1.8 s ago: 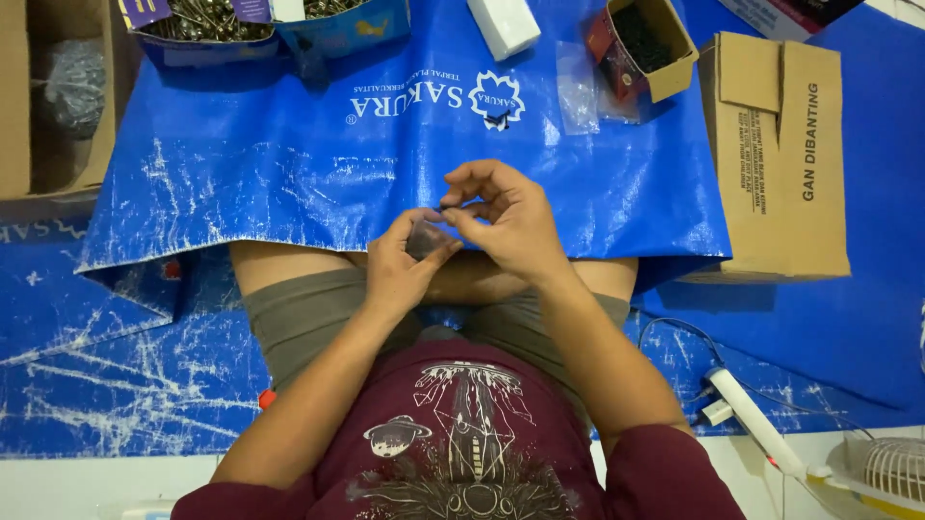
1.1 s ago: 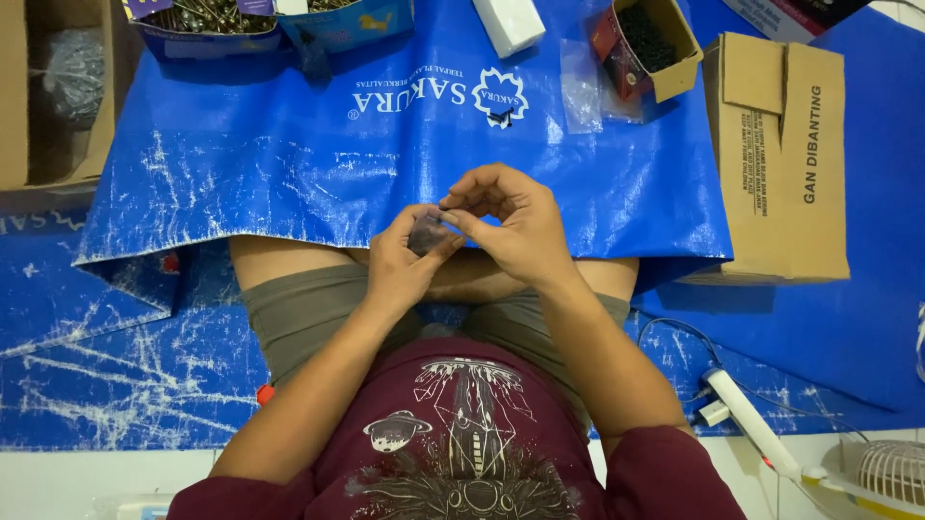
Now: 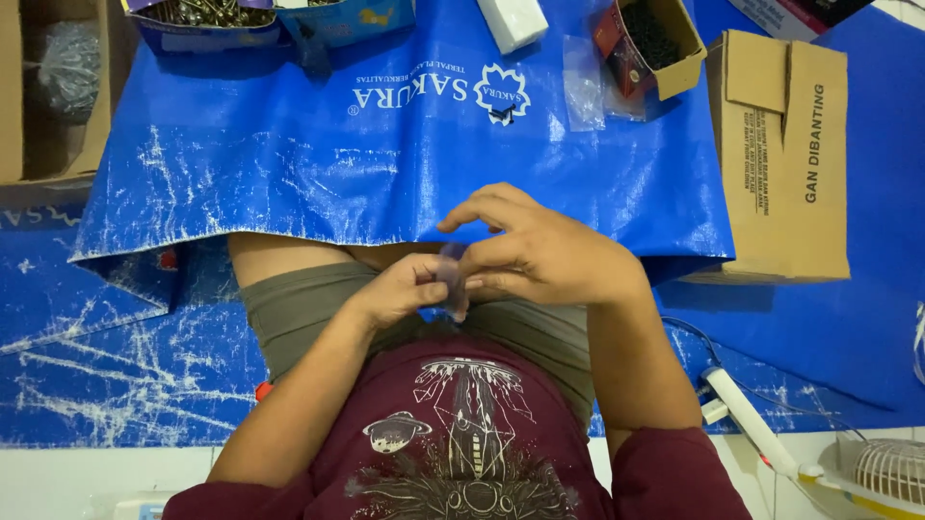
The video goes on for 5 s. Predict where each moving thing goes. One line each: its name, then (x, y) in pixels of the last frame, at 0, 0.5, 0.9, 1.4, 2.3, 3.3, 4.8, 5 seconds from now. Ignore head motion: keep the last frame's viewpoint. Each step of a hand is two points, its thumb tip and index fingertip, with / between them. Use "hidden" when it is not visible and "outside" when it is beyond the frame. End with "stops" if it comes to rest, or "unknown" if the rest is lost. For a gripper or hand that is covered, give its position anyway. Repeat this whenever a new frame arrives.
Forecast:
small clear plastic bag of screws: (451, 280) (445, 263) (445, 266) (447, 267) (430, 251) stops
left hand: (451, 291)/(459, 296) (465, 294)/(446, 270) (460, 300)/(462, 251) (465, 287)/(464, 264) (457, 254)/(461, 245) (454, 254)/(446, 223) stops
right hand: (465, 276)/(472, 276) (454, 268)/(460, 262) (457, 286)/(462, 285) (478, 219)/(464, 195) (509, 121)/(489, 103) (514, 122)/(505, 111) (460, 226)/(447, 213) (453, 222)/(448, 204)

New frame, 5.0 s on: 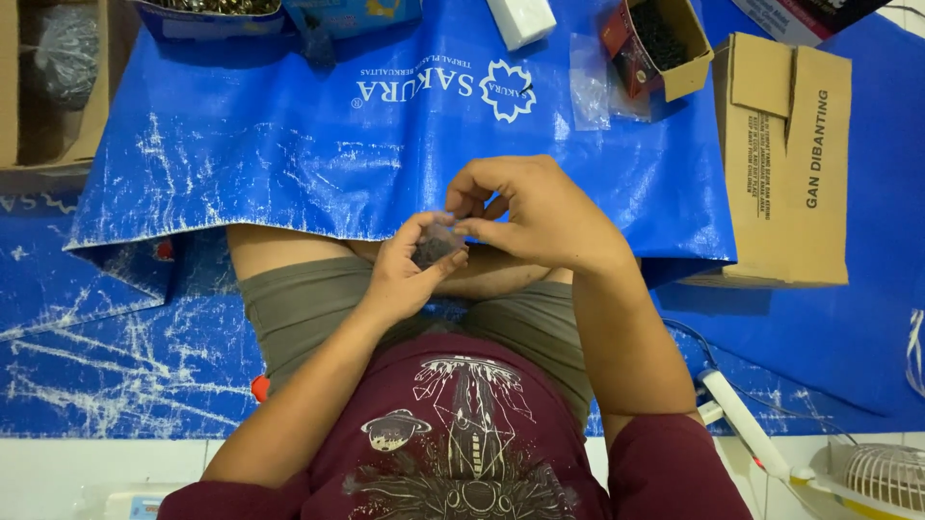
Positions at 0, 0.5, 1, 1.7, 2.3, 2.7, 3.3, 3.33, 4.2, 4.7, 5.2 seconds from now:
small clear plastic bag of screws: (435, 246) (434, 247) (432, 254) (438, 264) (436, 271) (435, 263) (438, 257) (441, 257) (432, 248) stops
left hand: (465, 257)/(453, 222) (465, 255)/(456, 225) (461, 275)/(451, 219) (457, 301)/(452, 267) (473, 295)/(457, 300) (454, 279)/(453, 278) (460, 268)/(462, 263) (462, 269)/(464, 262) (457, 259)/(457, 231) (459, 258)/(458, 235) (459, 258)/(459, 239)
right hand: (461, 226)/(457, 208) (463, 215)/(455, 199) (449, 256)/(449, 242) (445, 280)/(456, 273) (452, 279)/(447, 271) (459, 263)/(445, 250) (456, 237)/(449, 225) (460, 216)/(454, 205) (516, 116)/(516, 112) (502, 205)/(504, 197) (537, 183)/(545, 172)

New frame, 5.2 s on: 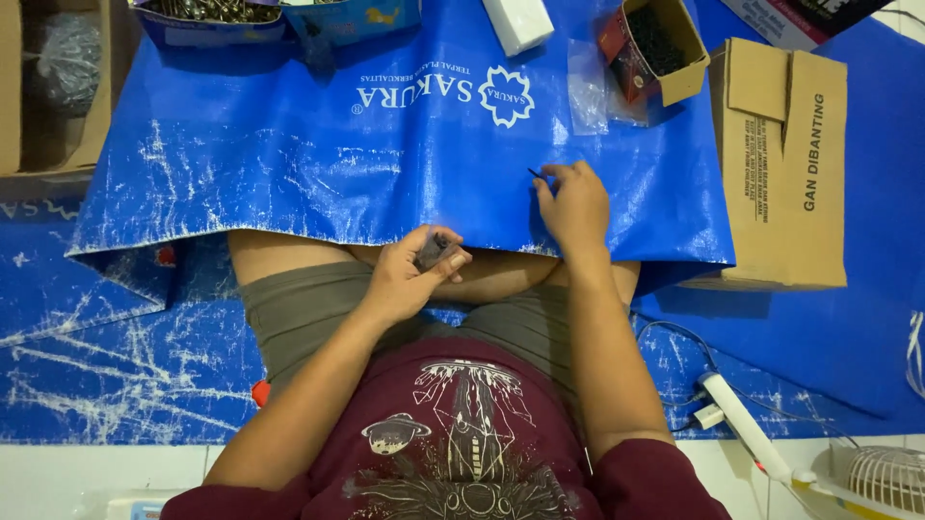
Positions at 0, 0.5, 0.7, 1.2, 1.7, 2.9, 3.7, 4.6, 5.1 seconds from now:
small clear plastic bag of screws: (434, 253) (435, 251) (435, 252) (460, 254) (490, 246) (522, 308) (519, 301) (518, 291) (518, 291)
single black screw: (535, 173) (521, 173) (510, 214) hidden hidden hidden hidden hidden hidden
left hand: (461, 261)/(460, 241) (464, 258)/(460, 242) (463, 259)/(462, 243) (477, 280)/(467, 225) (471, 268)/(469, 242) (533, 310)/(531, 284) (525, 310)/(514, 281) (516, 307)/(496, 292) (529, 325)/(510, 303)
right hand: (538, 185)/(546, 174) (523, 182)/(522, 178) (506, 224)/(507, 212) (464, 273)/(469, 219) (514, 242)/(505, 244) (483, 322)/(484, 289) (481, 307)/(473, 274) (470, 306)/(473, 278) (472, 309)/(478, 287)

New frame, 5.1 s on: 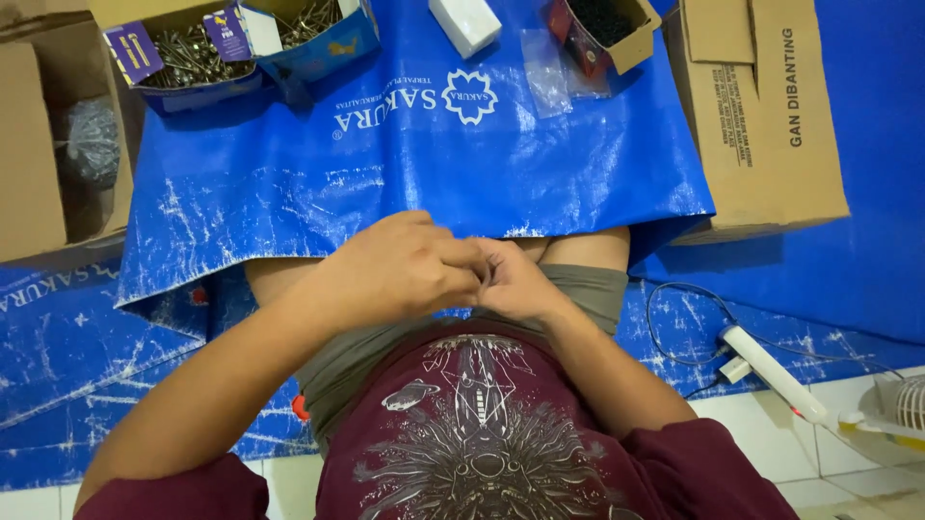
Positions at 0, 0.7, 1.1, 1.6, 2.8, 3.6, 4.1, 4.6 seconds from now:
small clear plastic bag of screws: (484, 273) (491, 285) (492, 291) (506, 280) (611, 173) stops
left hand: (484, 299)/(467, 282) (473, 308)/(480, 305) (479, 286)/(475, 279) (495, 284)/(485, 275) (593, 36)/(609, 18) (596, 45)/(600, 36) (601, 28)/(601, 31) (599, 25)/(599, 33)
right hand: (455, 299)/(456, 276) (457, 318)/(453, 289) (457, 311)/(447, 288) (467, 301)/(459, 263) (576, 172)/(590, 157) stops

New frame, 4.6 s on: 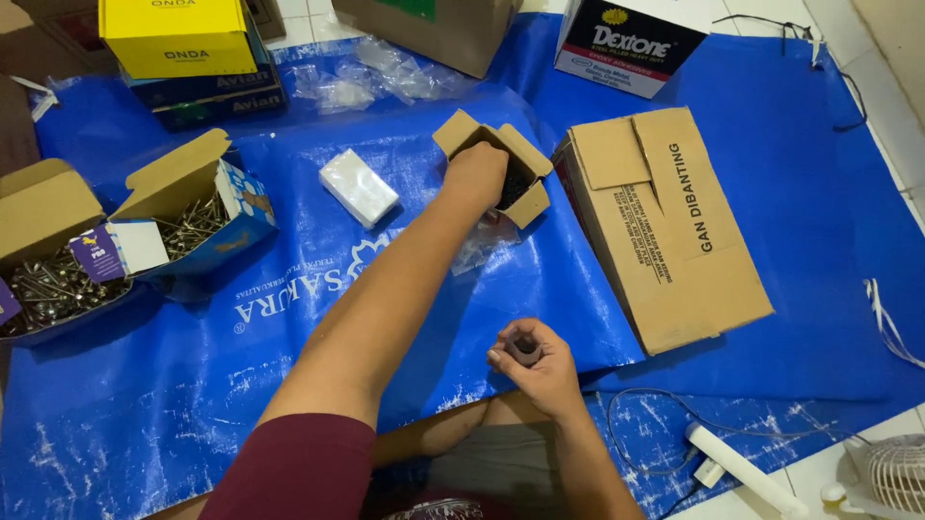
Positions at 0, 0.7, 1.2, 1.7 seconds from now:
left hand: (486, 173)/(487, 182) (485, 163)/(487, 170) (478, 168)/(480, 176) (481, 173)/(492, 159)

